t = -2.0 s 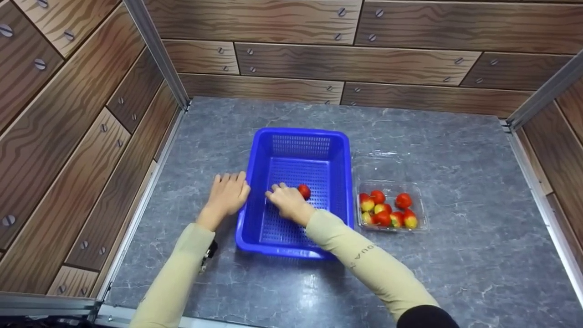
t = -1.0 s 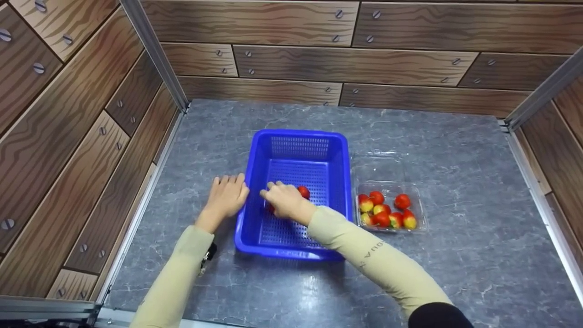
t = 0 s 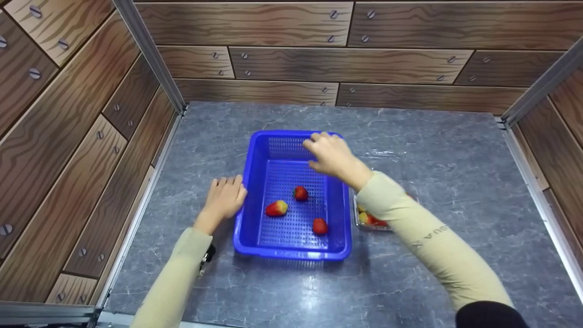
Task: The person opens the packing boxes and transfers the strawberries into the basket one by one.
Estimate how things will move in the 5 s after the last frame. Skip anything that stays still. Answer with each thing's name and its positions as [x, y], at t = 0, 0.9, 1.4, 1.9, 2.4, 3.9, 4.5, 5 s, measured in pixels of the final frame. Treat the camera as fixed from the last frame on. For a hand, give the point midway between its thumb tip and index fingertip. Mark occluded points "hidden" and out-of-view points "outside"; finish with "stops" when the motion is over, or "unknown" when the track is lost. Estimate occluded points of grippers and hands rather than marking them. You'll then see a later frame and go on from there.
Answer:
round red strawberry: [374, 196] [374, 196] [374, 196] [374, 196] [374, 196] [376, 191] [364, 179] [337, 182]
right hand: [316, 160] [374, 162] [385, 180] [383, 196] [379, 204] [380, 197] [366, 184] [340, 188]

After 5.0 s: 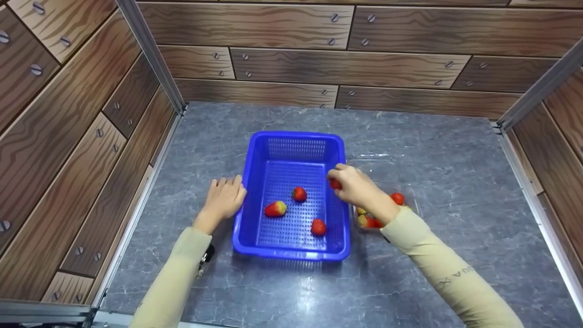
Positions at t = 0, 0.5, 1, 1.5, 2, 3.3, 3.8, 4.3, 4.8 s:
round red strawberry: [336, 183] [320, 192] [315, 202] [311, 207] [310, 208] [315, 200] stops
right hand: [340, 189] [326, 198] [321, 208] [321, 213] [319, 213] [335, 181] [359, 180] [381, 200] [384, 219]

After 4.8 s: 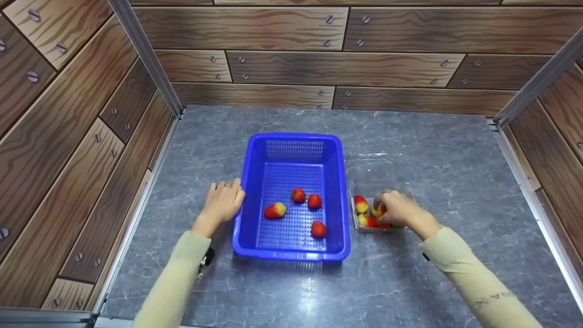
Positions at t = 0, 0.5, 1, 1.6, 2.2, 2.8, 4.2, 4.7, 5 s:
red and yellow strawberry: [378, 210] [376, 209] [375, 207] [378, 204] [378, 193] [370, 183] [311, 193] [301, 208] [298, 215]
right hand: [383, 218] [380, 216] [380, 213] [382, 210] [381, 200] [372, 190] [317, 201] [308, 214] [308, 219]

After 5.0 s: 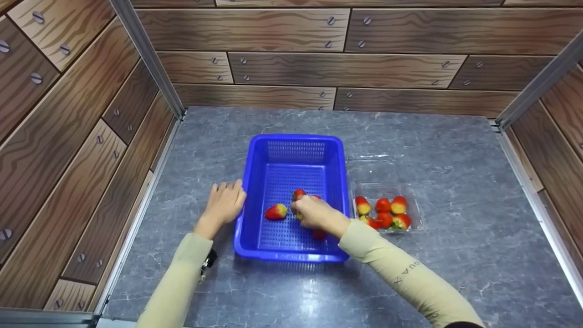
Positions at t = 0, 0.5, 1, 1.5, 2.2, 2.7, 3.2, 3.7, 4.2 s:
right hand: [310, 221] [307, 220] [305, 221] [306, 222] [310, 211] [327, 197] [354, 190] [382, 207] [390, 223]

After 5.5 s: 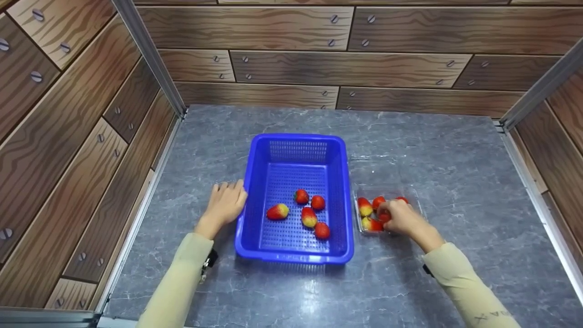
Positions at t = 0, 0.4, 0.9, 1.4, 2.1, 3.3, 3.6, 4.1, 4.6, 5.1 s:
round red strawberry: [384, 216] [386, 213] [381, 201] [358, 189] [311, 190] [286, 230] hidden hidden hidden [291, 232]
right hand: [389, 224] [389, 222] [384, 210] [360, 196] [318, 197] [297, 232] [296, 231] [295, 231] [295, 231] [296, 224]

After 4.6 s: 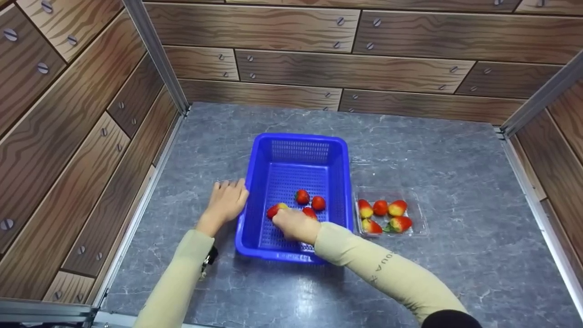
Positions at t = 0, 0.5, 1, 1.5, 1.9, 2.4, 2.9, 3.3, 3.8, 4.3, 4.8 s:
right hand: [295, 231] [297, 224] [302, 211] [323, 198] [345, 187] [381, 189] [397, 205] [400, 212] stops

